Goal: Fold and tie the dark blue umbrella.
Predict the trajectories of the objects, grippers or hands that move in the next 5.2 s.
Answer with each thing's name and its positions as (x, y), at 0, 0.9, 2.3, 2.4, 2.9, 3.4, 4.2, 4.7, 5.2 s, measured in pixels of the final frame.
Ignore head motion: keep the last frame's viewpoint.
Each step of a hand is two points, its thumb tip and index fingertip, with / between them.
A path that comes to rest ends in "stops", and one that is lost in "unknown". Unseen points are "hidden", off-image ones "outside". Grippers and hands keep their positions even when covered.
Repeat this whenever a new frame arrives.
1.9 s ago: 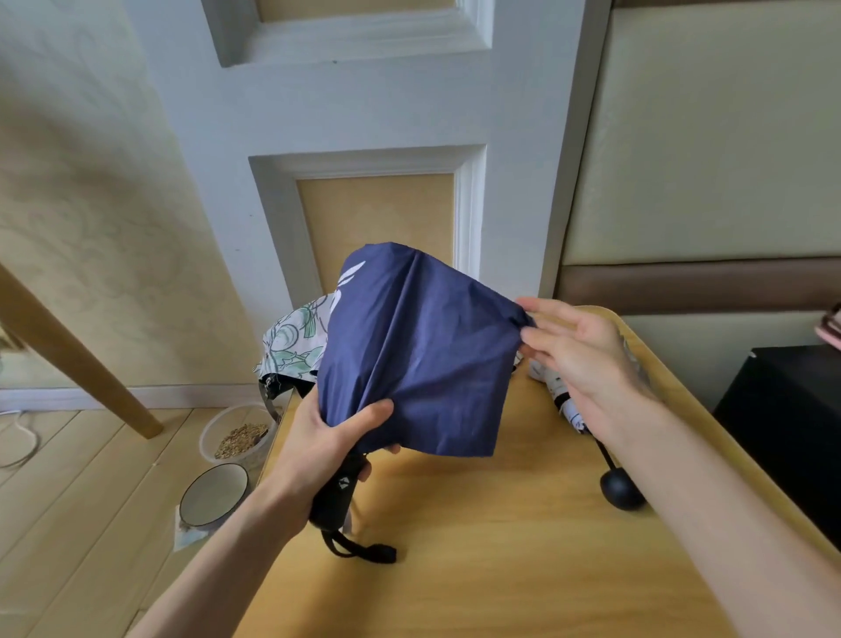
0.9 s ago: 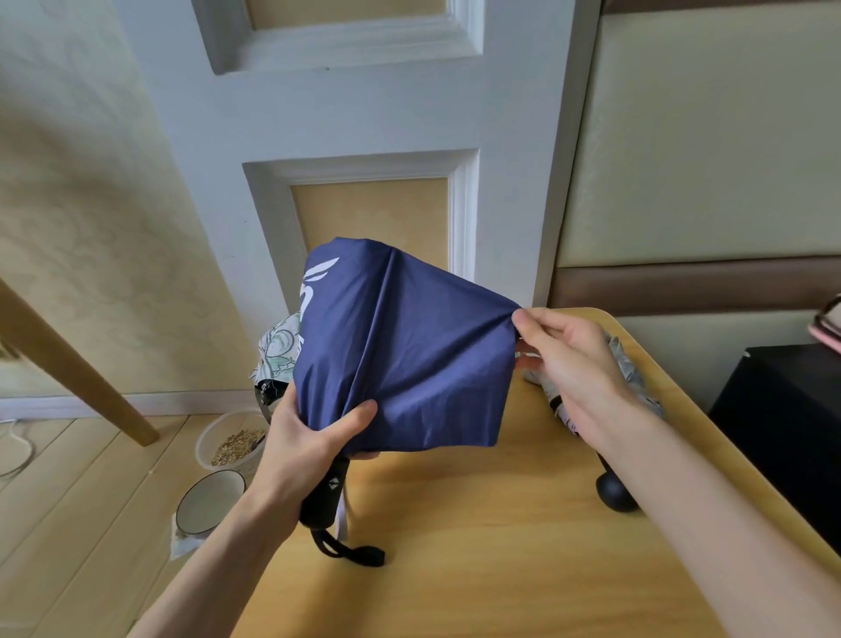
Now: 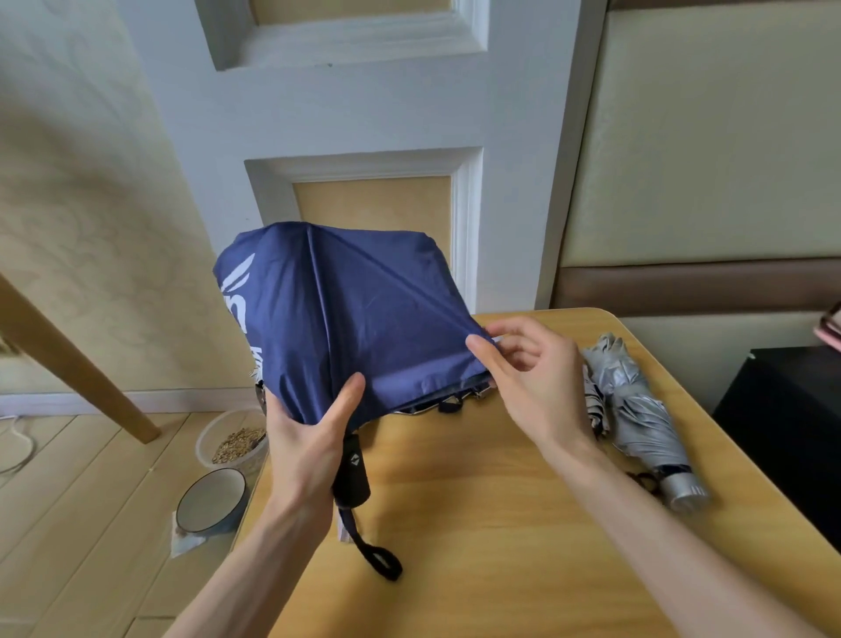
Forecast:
dark blue folding umbrella: (339, 335) (378, 349) (371, 354) (370, 354) (371, 353) (369, 354) (372, 351) stops
left hand: (363, 372)/(302, 353) (379, 418)/(339, 361) (368, 414)/(338, 364) (365, 411)/(336, 362) (358, 414)/(337, 366) (363, 408)/(333, 365) (362, 407)/(337, 362) (369, 411)/(339, 366) (380, 403)/(342, 357)
right hand: (472, 340)/(484, 332) (530, 310)/(514, 291) (516, 333)/(507, 307) (509, 327)/(508, 308) (498, 343)/(492, 340) (497, 341)/(492, 339) (513, 325)/(504, 333) (501, 311)/(486, 325) (496, 337)/(488, 342)

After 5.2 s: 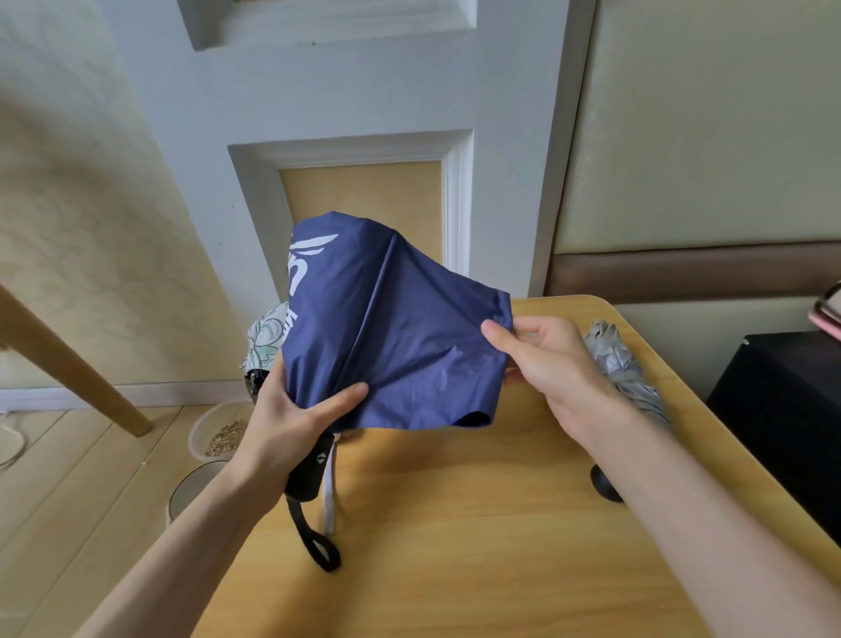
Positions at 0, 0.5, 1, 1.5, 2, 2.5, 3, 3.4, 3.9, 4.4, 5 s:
dark blue folding umbrella: (363, 335) (374, 350) (366, 341) (363, 353) (378, 353) (373, 343) (352, 335) (355, 336) (361, 344) (360, 344) (354, 335)
left hand: (367, 392)/(329, 346) (411, 461)/(375, 350) (356, 401)/(359, 386) (354, 379)/(331, 347) (368, 391)/(349, 373) (361, 392)/(338, 358) (346, 384)/(317, 346) (350, 391)/(324, 347) (360, 397)/(327, 347) (357, 395)/(318, 339) (349, 387)/(310, 329)
right hand: (486, 324)/(477, 329) (429, 265)/(410, 272) (445, 254)/(444, 239) (508, 328)/(486, 330) (496, 329)/(493, 332) (511, 309)/(514, 311) (498, 307)/(502, 291) (490, 310)/(487, 295) (505, 317)/(479, 340) (506, 323)/(488, 334) (495, 318)/(484, 329)

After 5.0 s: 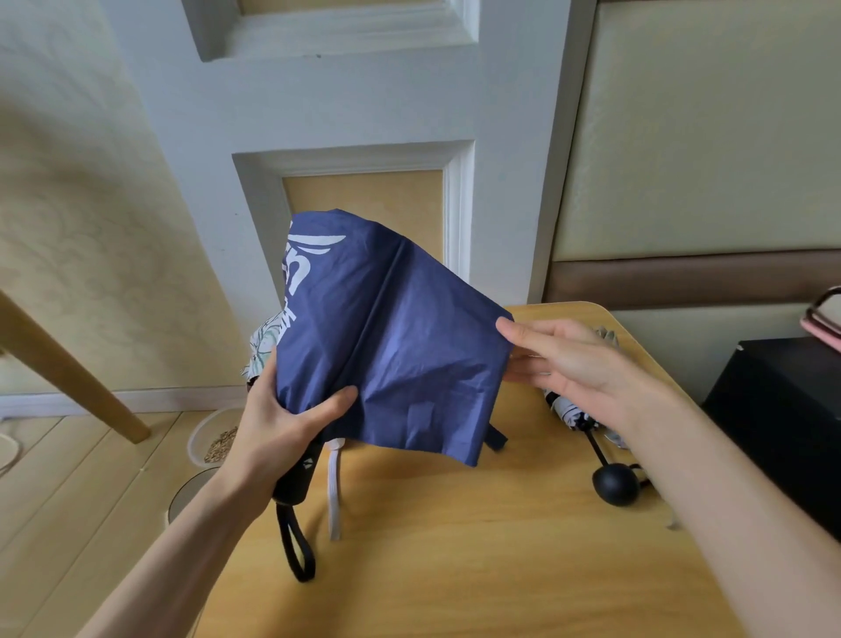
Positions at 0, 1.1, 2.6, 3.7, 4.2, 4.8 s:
dark blue folding umbrella: (360, 342) (390, 347) (386, 365) (411, 366) (404, 366) (403, 388)
left hand: (356, 393)/(316, 336) (415, 434)/(361, 347) (333, 372)/(377, 435) (405, 449)/(375, 367) (406, 443)/(388, 380) (417, 425)/(407, 404)
right hand: (498, 326)/(487, 336) (496, 258)/(491, 249) (407, 274)/(409, 281) (405, 271)/(427, 295) (399, 262)/(440, 309) (458, 347)/(459, 325)

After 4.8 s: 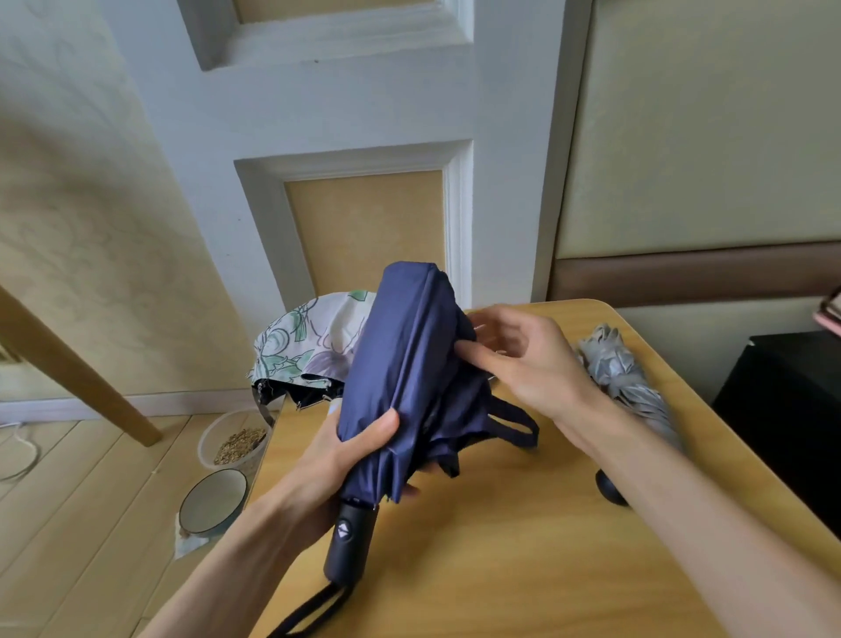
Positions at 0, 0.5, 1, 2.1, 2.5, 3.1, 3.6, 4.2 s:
dark blue folding umbrella: (401, 388) (381, 371) (343, 358) (335, 358) (318, 354) (328, 351) (348, 355) (368, 360)
left hand: (413, 425)/(407, 404) (377, 386)/(402, 402) (356, 371)/(357, 359) (352, 373)/(318, 356) (338, 367)/(294, 353) (340, 370)/(302, 354) (368, 392)/(322, 350) (382, 409)/(330, 342)
right hand: (456, 347)/(457, 325) (474, 312)/(474, 279) (432, 352)/(436, 347) (455, 377)/(455, 373) (459, 362)/(462, 362) (484, 349)/(483, 333) (473, 324)/(463, 306) (465, 336)/(483, 323)

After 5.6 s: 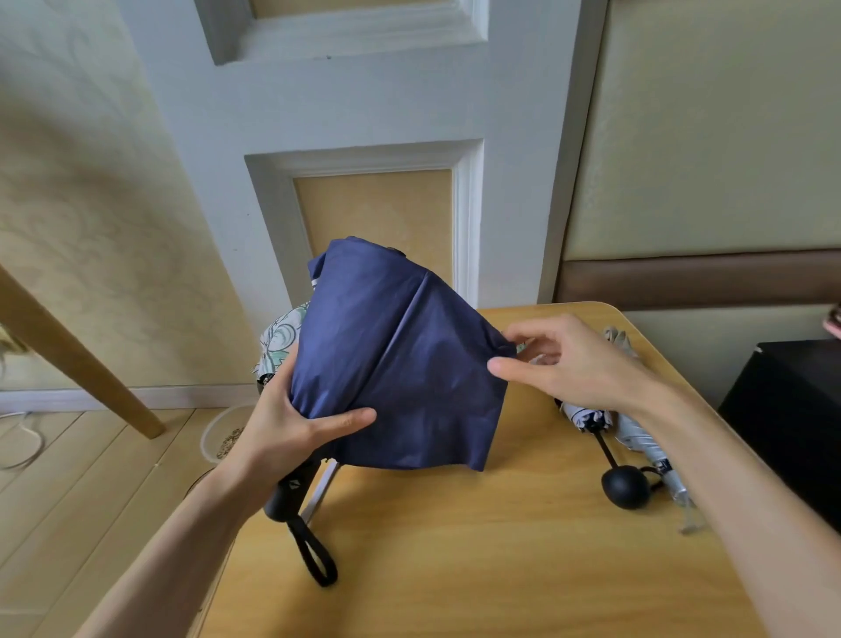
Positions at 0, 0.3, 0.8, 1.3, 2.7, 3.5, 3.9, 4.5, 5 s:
dark blue folding umbrella: (374, 366) (378, 369) (365, 353) (375, 356) (392, 355) (380, 356) (391, 361) (394, 338) (402, 345)
left hand: (374, 416)/(333, 336) (377, 419)/(339, 345) (362, 402)/(339, 364) (387, 421)/(345, 362) (401, 430)/(359, 335) (400, 422)/(386, 413) (395, 450)/(383, 461) (407, 406)/(336, 309) (385, 430)/(357, 352)
right hand: (492, 362)/(486, 357) (503, 346)/(506, 338) (491, 300)/(479, 303) (495, 297)/(485, 309) (482, 278)/(471, 271) (403, 284)/(420, 250) (388, 294)/(409, 291) (384, 249)/(431, 278) (402, 242)/(446, 290)

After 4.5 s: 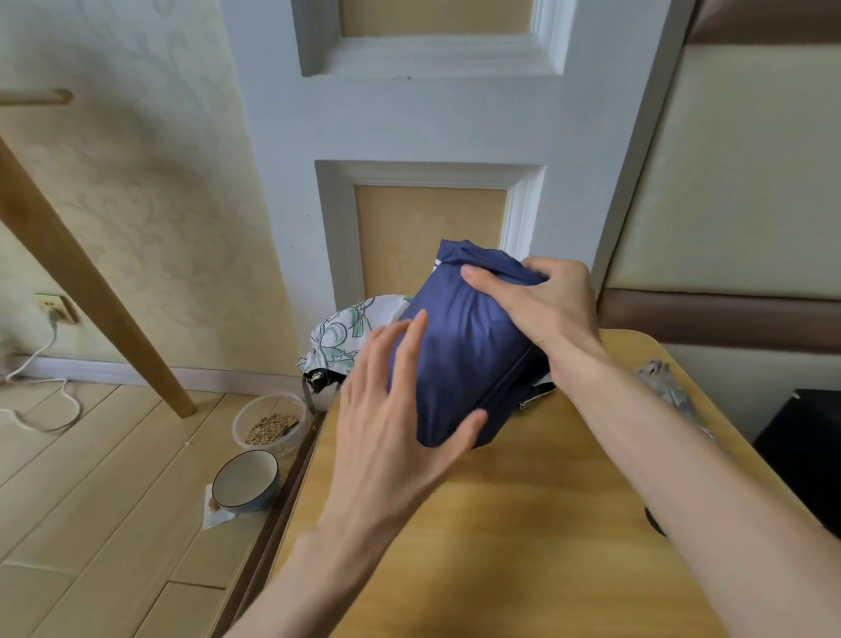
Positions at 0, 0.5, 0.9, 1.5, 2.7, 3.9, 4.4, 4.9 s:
dark blue folding umbrella: (467, 349) (468, 356) (473, 363) (450, 365) (419, 352) (412, 346) (459, 386) (450, 388)
left hand: (476, 414)/(418, 317) (441, 435)/(422, 358) (419, 454)/(420, 360) (454, 434)/(425, 412) (438, 377)/(421, 385) (419, 378)/(393, 372) (445, 428)/(407, 401) (433, 429)/(397, 405)
right hand: (463, 265)/(503, 296) (481, 260)/(516, 308) (477, 275)/(498, 309) (532, 284)/(525, 284) (521, 408)/(515, 374) (526, 406)/(517, 336) (546, 369)/(530, 334) (547, 392)/(581, 403)

